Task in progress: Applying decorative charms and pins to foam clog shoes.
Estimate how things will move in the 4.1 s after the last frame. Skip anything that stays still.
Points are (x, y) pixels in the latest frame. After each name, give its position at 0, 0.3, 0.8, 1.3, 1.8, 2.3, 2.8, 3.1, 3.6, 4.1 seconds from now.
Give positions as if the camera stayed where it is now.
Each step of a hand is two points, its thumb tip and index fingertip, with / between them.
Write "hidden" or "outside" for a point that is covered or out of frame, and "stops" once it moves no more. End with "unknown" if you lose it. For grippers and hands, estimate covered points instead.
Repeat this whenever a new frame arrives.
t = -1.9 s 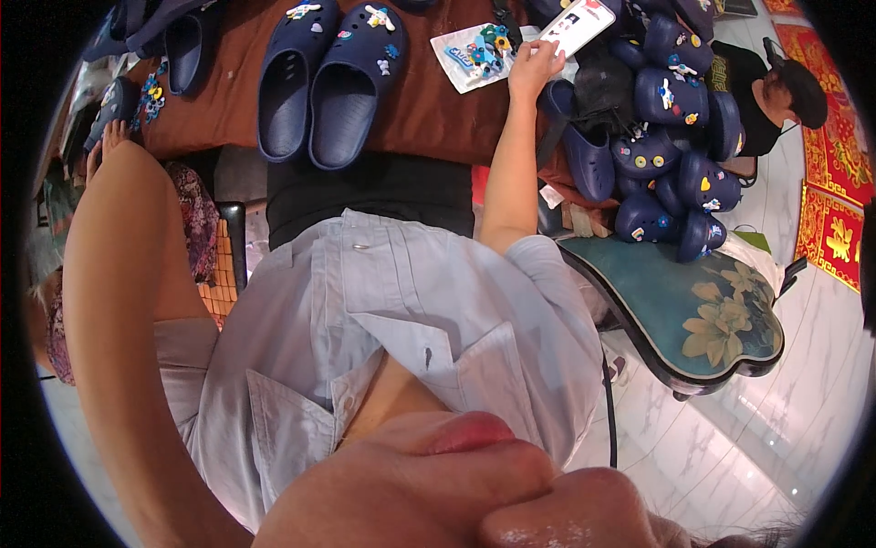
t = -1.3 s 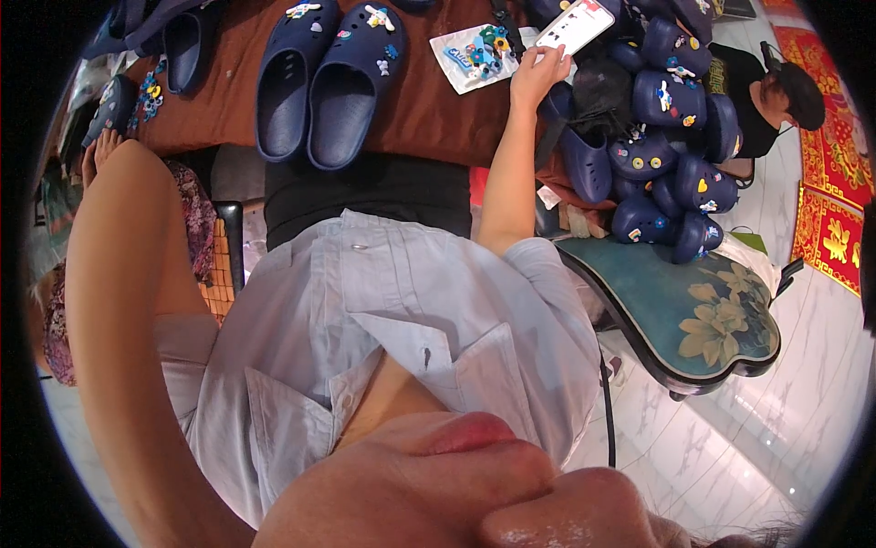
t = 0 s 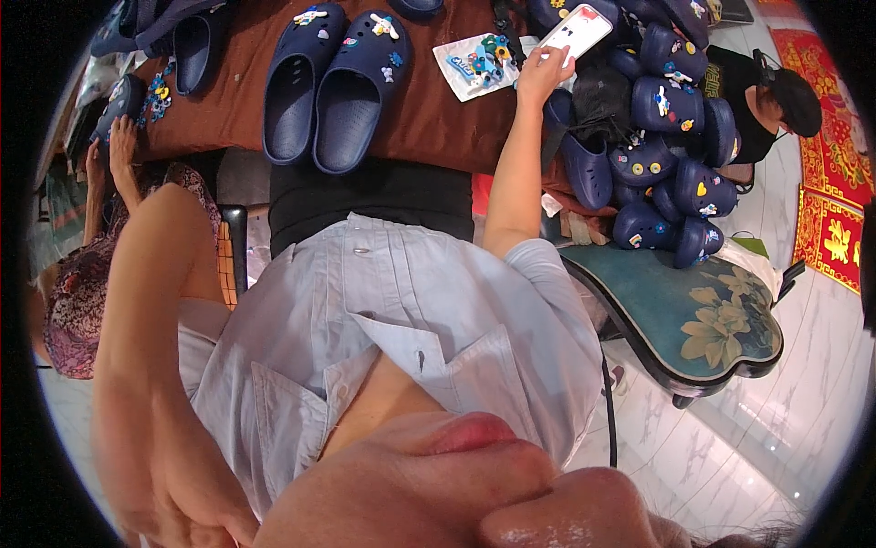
right hand: (538, 50)/(543, 51) (552, 49)/(553, 50) (557, 52)/(559, 53) (541, 77)/(544, 77) (522, 91)/(526, 91) (549, 59)/(560, 53) (571, 33)/(588, 28) (557, 63)/(570, 57) (521, 73)/(527, 71) (522, 57)/(528, 59)

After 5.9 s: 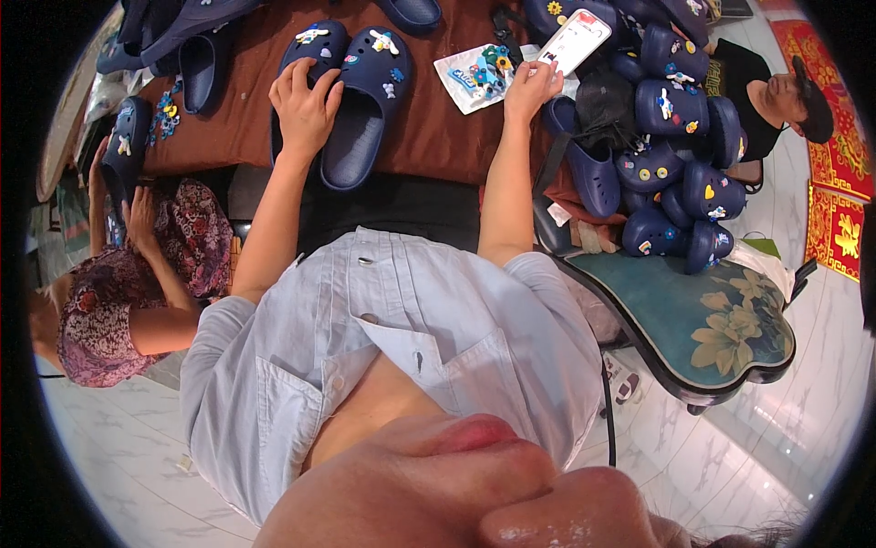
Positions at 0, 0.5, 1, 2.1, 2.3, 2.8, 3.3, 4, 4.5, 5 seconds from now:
right hand: (524, 66)/(529, 66) (518, 61)/(524, 63) (542, 61)/(545, 60) (542, 53)/(545, 51) (541, 55)/(545, 54) (512, 90)/(514, 89) (483, 101)/(494, 92) (526, 58)/(535, 61) (482, 97)/(490, 93) (482, 97)/(489, 88)

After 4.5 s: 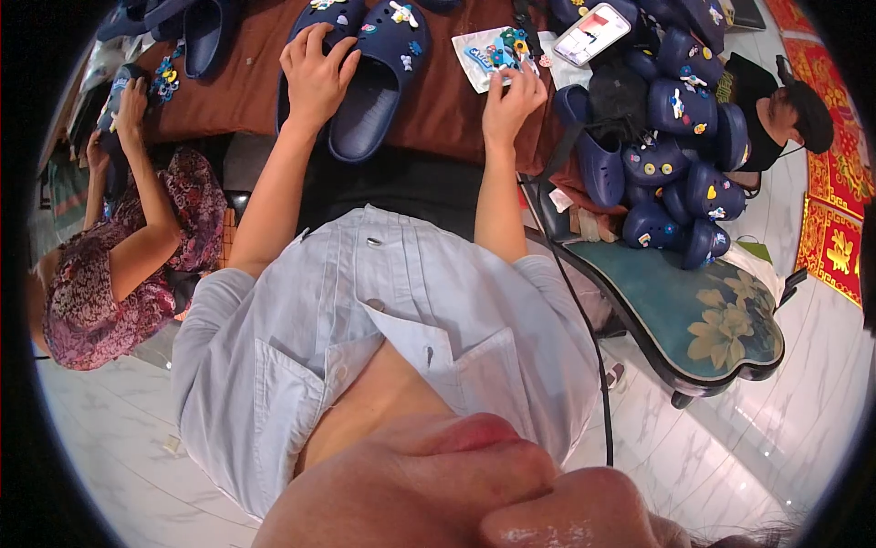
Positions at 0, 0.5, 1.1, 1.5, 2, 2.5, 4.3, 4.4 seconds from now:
light blue and white charm: hidden hidden (519, 77) (526, 77) (534, 78) (430, 66) (296, 28) (298, 26)
left hand: (356, 54)/(356, 38) (354, 53)/(353, 36) (326, 97)/(338, 79) (342, 116)/(353, 101) (352, 118)/(364, 105) (382, 99)/(388, 74) (294, 35)/(297, 27) (291, 35)/(297, 26)
right hand: (495, 78)/(504, 75) (494, 79)/(502, 71) (516, 88)/(520, 77) (523, 84)/(531, 76) (529, 86)/(537, 78) (435, 72)/(440, 65) (324, 116)/(325, 104) (324, 116)/(325, 104)

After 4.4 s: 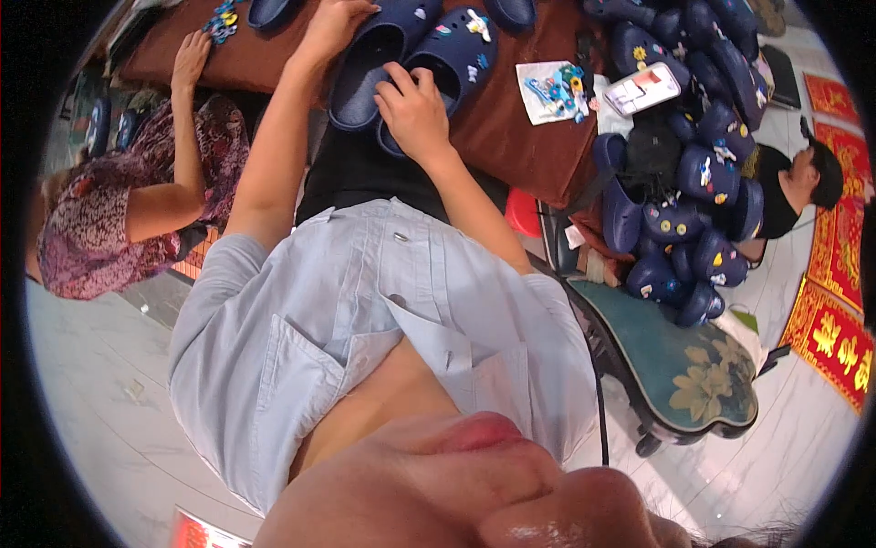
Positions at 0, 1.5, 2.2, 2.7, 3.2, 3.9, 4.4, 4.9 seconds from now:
navy foam clog (left foot): (372, 55) (372, 55) (372, 55) (372, 55) (372, 55) (372, 55) (372, 55) (395, 61)
blue star charm: hidden hidden (466, 83) (393, 104) (365, 25) (379, 29) (371, 32) (361, 31)
left hand: (367, 14)/(375, 7) (365, 33)/(379, 18) (455, 95)/(468, 69) (397, 108)/(400, 99) (366, 21)/(367, 15) (373, 36)/(376, 23) (371, 40)/(380, 21) (367, 28)/(372, 15)
right hand: (381, 102)/(385, 90) (537, 89)/(537, 81) (480, 92)/(485, 90) (411, 113)/(413, 104) (432, 99)/(435, 91) (421, 103)/(423, 95) (409, 103)/(413, 98) (402, 98)/(406, 94)

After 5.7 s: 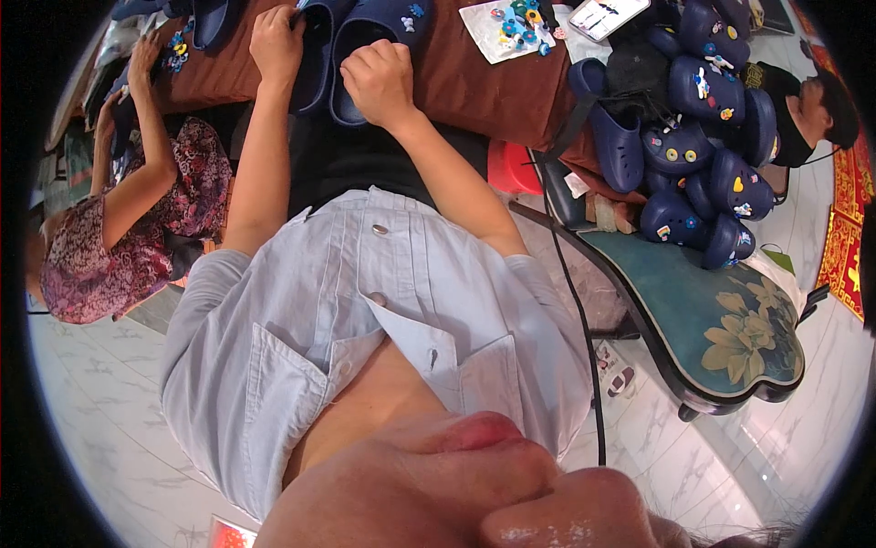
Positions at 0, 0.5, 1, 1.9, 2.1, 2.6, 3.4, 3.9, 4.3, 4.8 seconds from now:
navy foam clog (left foot): (316, 44) (317, 42) (317, 41) (318, 41) (317, 41) (318, 41) (319, 37) (273, 68) stops
bright blue small charm: hidden hidden hidden hidden hidden hidden (505, 28) (396, 43) (364, 63) outside
right hand: (344, 73)/(349, 72) (345, 74)/(350, 73) (377, 65)/(380, 62) (512, 50)/(514, 42) (503, 47)/(510, 39) (507, 32)/(517, 25) (502, 34)/(509, 29) (405, 45)/(414, 39) (373, 63)/(373, 59) (377, 89)/(380, 79)

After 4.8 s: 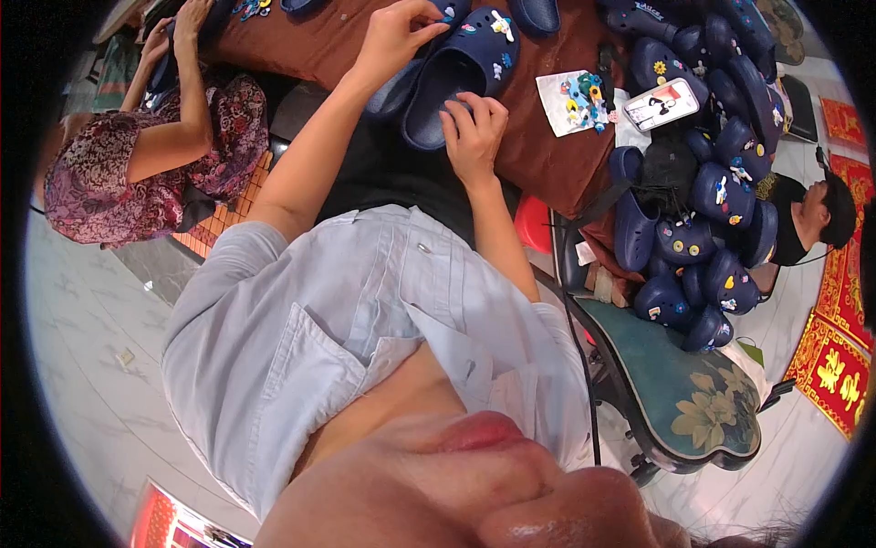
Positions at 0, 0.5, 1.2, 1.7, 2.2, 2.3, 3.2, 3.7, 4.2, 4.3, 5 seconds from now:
navy foam clog (left foot): (402, 79) (402, 79) (402, 79) (402, 79) (402, 79) (402, 79) (402, 79) (412, 52) (413, 63) (415, 61) (414, 42)
navy foam clog (right foot): (461, 75) (479, 85) (477, 86) (476, 86) (478, 85) (477, 85) (478, 87) (477, 85) stops
light blue and white charm: (404, 8) (404, 8) (404, 8) (404, 8) (404, 8) (404, 8) (404, 8) (404, 9) (398, 25) stops
bright blue small charm: (448, 16) (465, 9) (484, 24) stops
left hand: (443, 27)/(437, 15) (461, 17)/(463, 7) (477, 27)/(471, 27) (470, 33)/(476, 29) (474, 36)/(473, 31) (476, 35)/(475, 29) (376, 54)/(383, 26) (373, 63)/(379, 26) (376, 87)/(382, 47) (376, 84)/(380, 47) (455, 88)/(469, 62)
right hand: (444, 117)/(450, 109) (484, 125)/(492, 130) (487, 120)/(493, 113) (484, 119)/(489, 113) (486, 120)/(488, 114) (486, 120)/(489, 114) (494, 118)/(528, 100) (491, 101)/(517, 84) (485, 100)/(511, 85) (484, 100)/(512, 85) (499, 109)/(519, 98)

